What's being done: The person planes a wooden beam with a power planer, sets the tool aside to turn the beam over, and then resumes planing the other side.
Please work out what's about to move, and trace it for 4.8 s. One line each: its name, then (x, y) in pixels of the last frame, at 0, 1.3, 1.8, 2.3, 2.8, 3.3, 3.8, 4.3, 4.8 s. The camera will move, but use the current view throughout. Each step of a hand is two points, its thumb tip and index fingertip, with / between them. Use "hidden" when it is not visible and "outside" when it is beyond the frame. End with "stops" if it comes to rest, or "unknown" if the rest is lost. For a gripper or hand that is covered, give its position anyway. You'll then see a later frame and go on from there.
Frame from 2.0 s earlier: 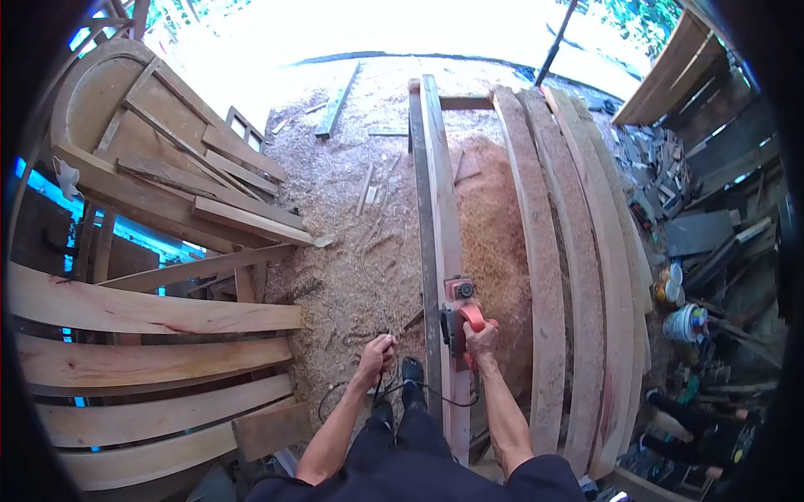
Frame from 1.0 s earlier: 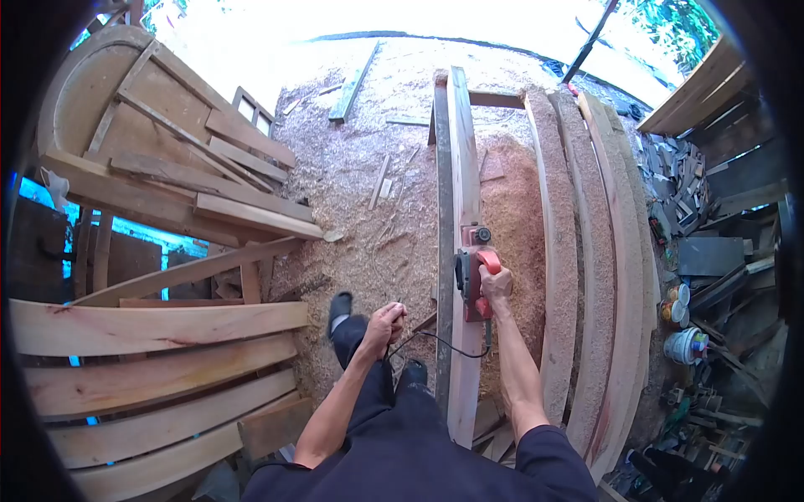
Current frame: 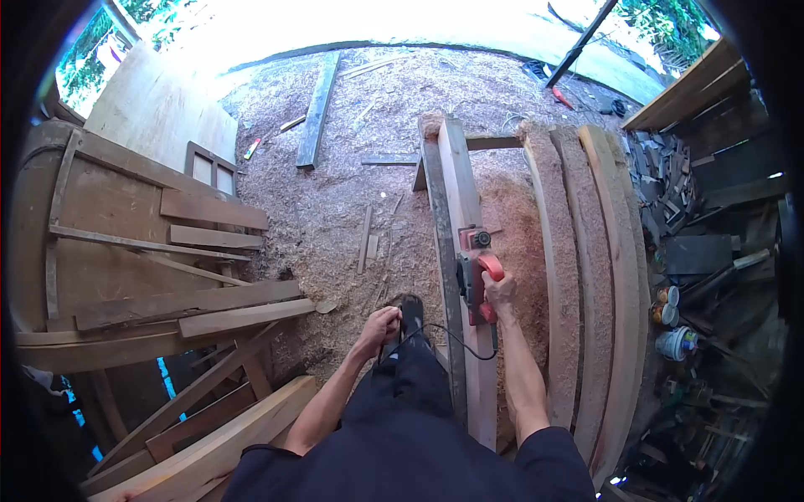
red corded power planer: (479, 276) (462, 139) (456, 105) (516, 238) (504, 381) (381, 442) (316, 442) (310, 486) outside
left hand: (395, 308)/(399, 318) (417, 166)/(421, 172) (409, 152)/(411, 157) (470, 216)/(468, 223) (506, 327)/(498, 328) (473, 383)/(465, 378) (427, 445)/(420, 441) outside/(398, 501) outside
right hand: (485, 272)/(486, 279) (466, 136)/(469, 143) (462, 102)/(465, 110) (523, 240)/(519, 252) (510, 386)/(494, 389) (380, 450)/(372, 445) (312, 448)/(307, 442) (309, 489)/(304, 487) outside

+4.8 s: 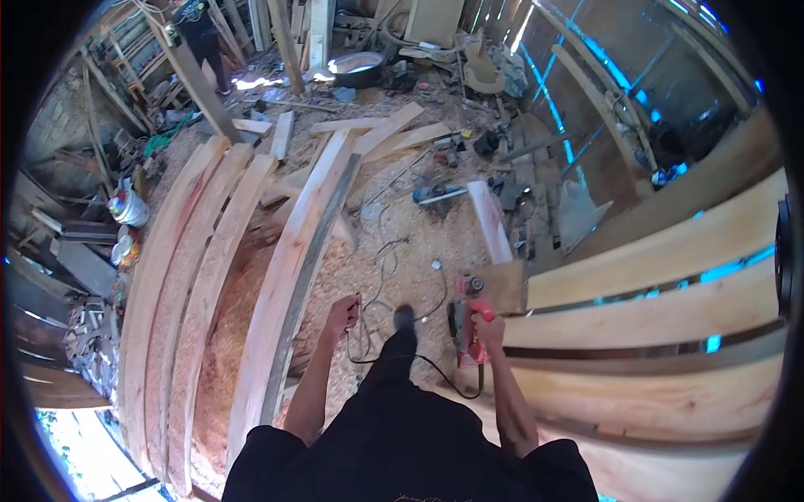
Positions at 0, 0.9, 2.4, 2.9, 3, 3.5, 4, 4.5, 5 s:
red corded power planer: (471, 321) (468, 182) (367, 67) (337, 69) (329, 72) (297, 102) (257, 142) (245, 166) (242, 169)
left hand: (354, 295)/(359, 304) (373, 134)/(377, 139) (346, 67)/(348, 69) (313, 92)/(317, 93) (305, 89)/(310, 88) (282, 108)/(286, 105) (261, 141)/(264, 137) (254, 152)/(257, 148) (259, 158)/(265, 161)
right hand: (476, 317)/(479, 321) (472, 162)/(473, 167) (361, 55)/(364, 54) (331, 57)/(335, 56) (322, 60)/(326, 59) (290, 89)/(294, 88) (247, 131)/(253, 129) (235, 157)/(241, 155) (231, 161)/(239, 159)

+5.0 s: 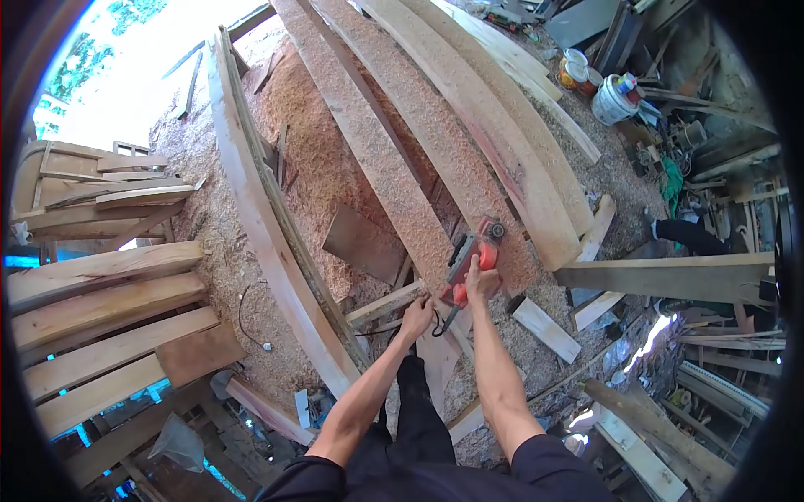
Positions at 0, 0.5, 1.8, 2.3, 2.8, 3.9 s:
left hand: (432, 300)/(429, 304) (381, 361)/(386, 359) (312, 446)/(315, 441) (321, 439)/(318, 436) (351, 405)/(336, 397) (362, 402)/(337, 399)
right hand: (475, 255)/(477, 269) (470, 368)/(484, 357) (413, 433)/(431, 414) (411, 420)/(422, 397) (376, 404)/(380, 388) (378, 398)/(375, 396)

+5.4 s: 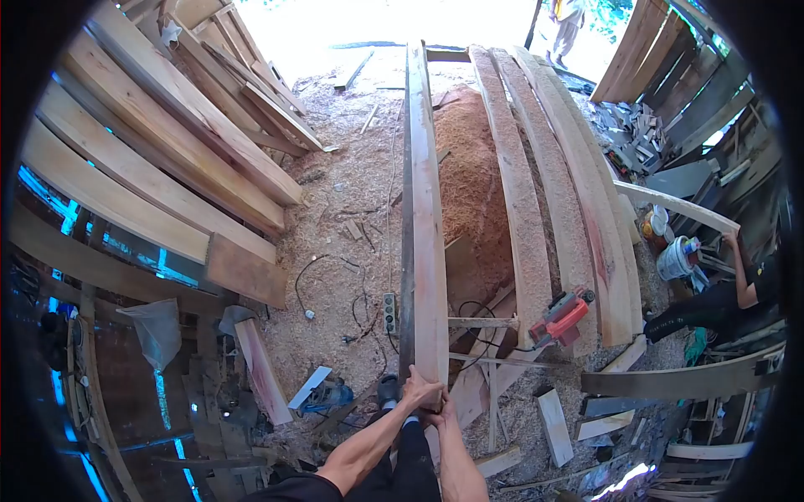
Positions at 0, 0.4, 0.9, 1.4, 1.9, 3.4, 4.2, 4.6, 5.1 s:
long pale wooden beam: (427, 195) (437, 202) (441, 203) (433, 206) (436, 218) (422, 244) (422, 248) (426, 264) (426, 272)
left hand: (443, 387)/(413, 371) (460, 384)/(431, 371) (466, 380)/(443, 372) (456, 385)/(426, 357) (456, 380)/(432, 358) (405, 381)/(397, 385) (412, 388)/(400, 376) (419, 414)/(403, 400) (417, 435)/(404, 421)
right hand: (444, 388)/(428, 386) (462, 384)/(447, 384) (478, 385)/(475, 389) (473, 387)/(475, 387) (470, 368)/(474, 370) (441, 380)/(444, 377) (433, 385)/(440, 373) (439, 409)/(446, 396) (437, 432)/(438, 424)

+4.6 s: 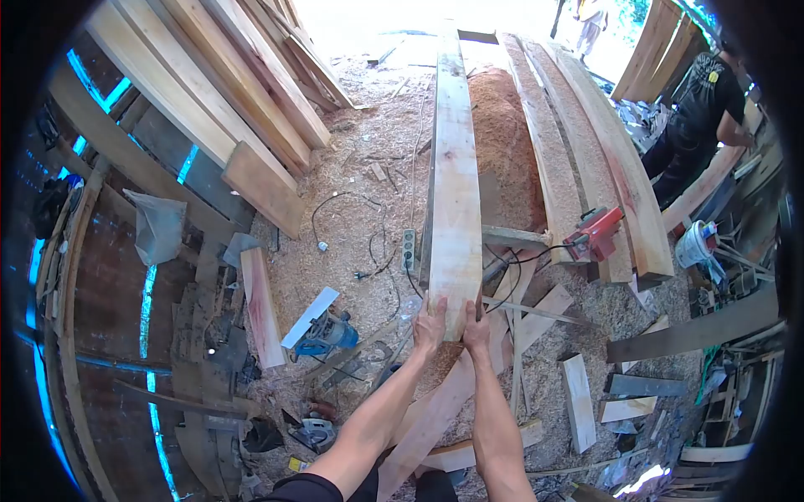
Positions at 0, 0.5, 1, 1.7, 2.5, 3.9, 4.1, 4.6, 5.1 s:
long pale wooden beam: (456, 163) (456, 162) (428, 162) (451, 166) (438, 172) (472, 89) (466, 107) (453, 168) (456, 162)
left hand: (446, 299)/(425, 291) (442, 331)/(424, 320) (379, 318)/(370, 316) (433, 331)/(425, 343) (406, 328)/(398, 342) (445, 322)/(477, 332) (441, 328)/(473, 340) (428, 337)/(450, 342) (444, 307)/(433, 294)
right hand: (470, 302)/(476, 297) (466, 335)/(465, 335) (405, 327)/(409, 328) (450, 344)/(451, 342) (422, 344)/(424, 340) (485, 325)/(466, 324) (462, 340)/(461, 328) (441, 345)/(453, 326) (454, 311)/(466, 291)

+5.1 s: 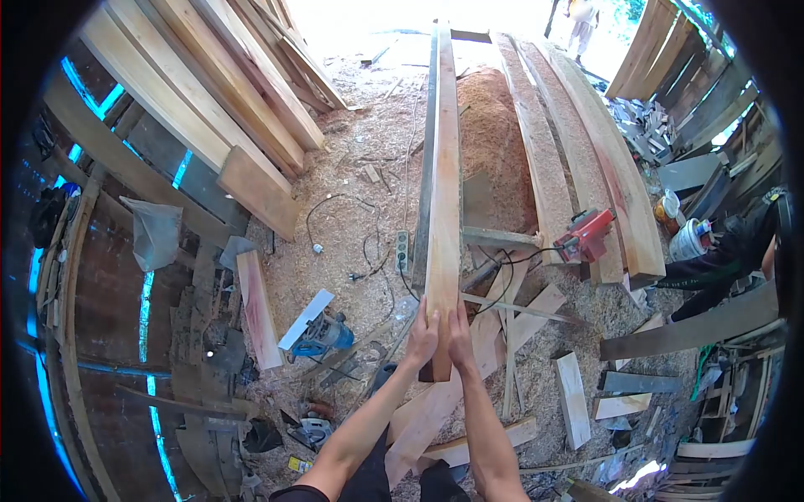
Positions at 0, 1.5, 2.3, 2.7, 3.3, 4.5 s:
long pale wooden beam: (446, 169) (445, 153) (447, 135) (449, 137) (451, 127) (447, 105)
left hand: (435, 311)/(424, 298) (437, 211)/(428, 208) (445, 164)/(435, 164) (442, 179)/(434, 177) (442, 234)/(435, 227) (337, 464)/(336, 457)
right hand: (445, 315)/(456, 295) (449, 209)/(460, 197) (453, 163)/(462, 158) (457, 183)/(456, 180) (458, 236)/(463, 229) outside

